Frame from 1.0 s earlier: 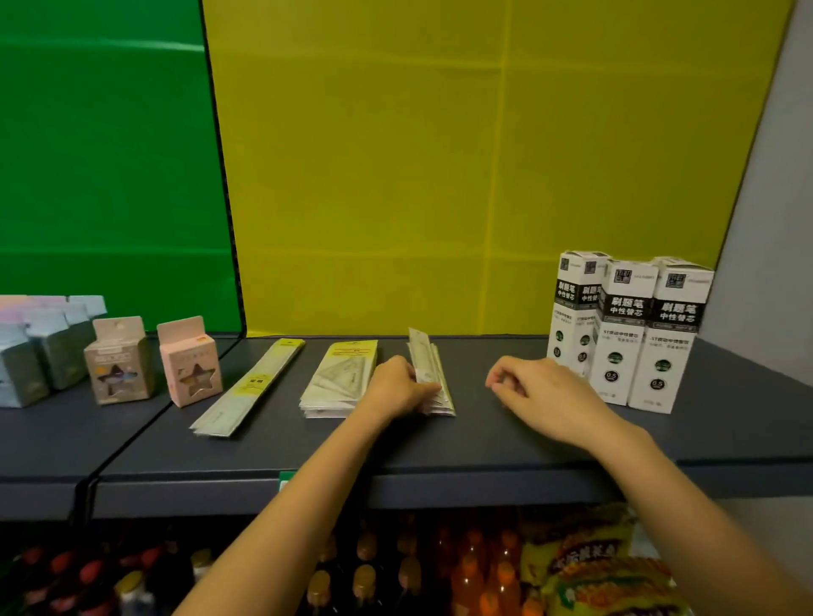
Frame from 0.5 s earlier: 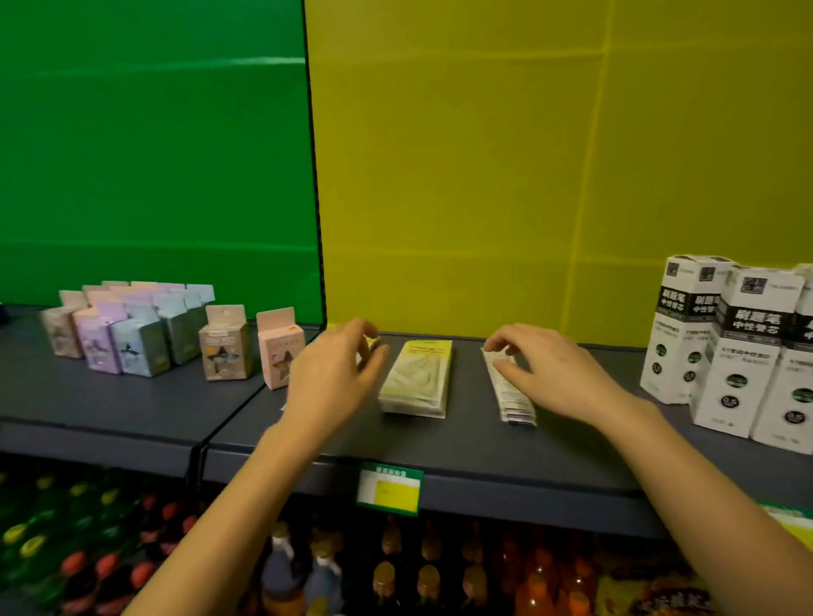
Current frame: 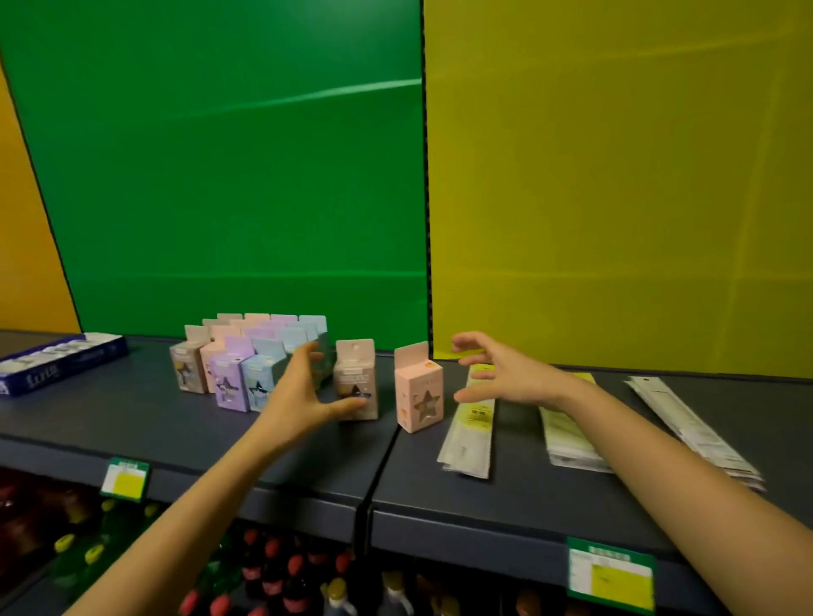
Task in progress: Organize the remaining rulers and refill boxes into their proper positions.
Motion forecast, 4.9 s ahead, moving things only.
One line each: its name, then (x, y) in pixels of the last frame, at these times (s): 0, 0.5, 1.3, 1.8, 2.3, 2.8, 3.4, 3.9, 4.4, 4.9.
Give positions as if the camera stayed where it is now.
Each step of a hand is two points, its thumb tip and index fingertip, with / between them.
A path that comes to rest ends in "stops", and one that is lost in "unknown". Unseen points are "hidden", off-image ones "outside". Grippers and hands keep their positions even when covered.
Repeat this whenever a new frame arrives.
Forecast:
beige star-window sticker box: (356, 384) (352, 384) (116, 358) (122, 374) (139, 369) (140, 369) (145, 367) (131, 368) (131, 368) hidden
pink star-window sticker box: (419, 390) (402, 390) (160, 357) (147, 376) (149, 369) (148, 360) (148, 360) (148, 360) (148, 360) hidden
left hand: (365, 404)/(326, 342) (349, 398)/(352, 372) (120, 365)/(123, 344) (135, 380)/(137, 360) (156, 372)/(162, 352) (156, 325)/(190, 342) (172, 318)/(206, 341) (140, 308)/(164, 308) (141, 373)/(167, 376) (378, 576)/(380, 573)
right hand: (449, 397)/(447, 338) (402, 395)/(393, 359) (176, 346)/(190, 327) (163, 370)/(189, 337) (178, 354)/(206, 313) (283, 329)/(255, 342) (304, 319)/(285, 336) (289, 326)/(312, 326) (436, 523)/(447, 499) outside

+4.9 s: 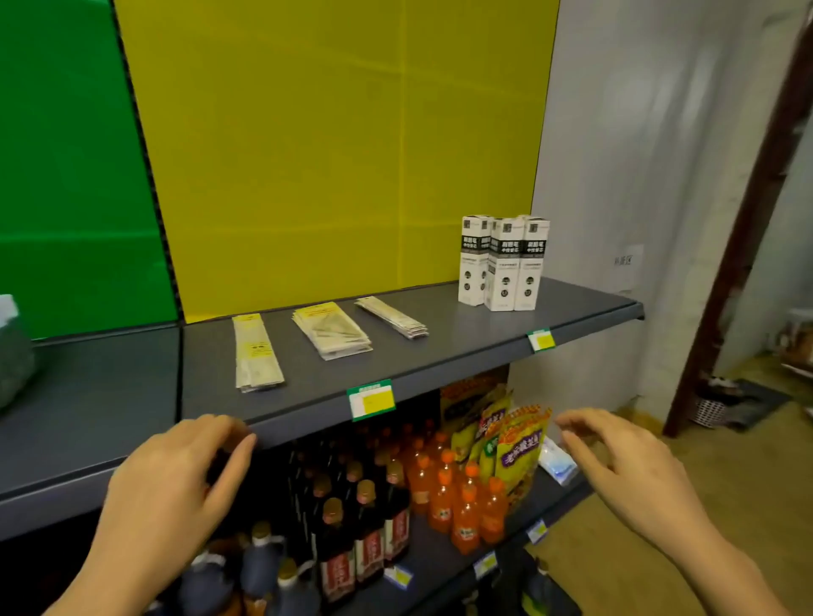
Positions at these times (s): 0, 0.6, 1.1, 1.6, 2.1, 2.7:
left hand: (254, 441)/(245, 454) (442, 335)/(426, 343) (505, 278)/(475, 274) (493, 280)/(482, 263) (505, 278)/(480, 264) (494, 288)/(486, 269)
right hand: (559, 432)/(548, 420) (594, 338)/(586, 332) (552, 286)/(551, 268) (528, 277)/(524, 255) (528, 277)/(521, 256) (527, 276)/(512, 261)

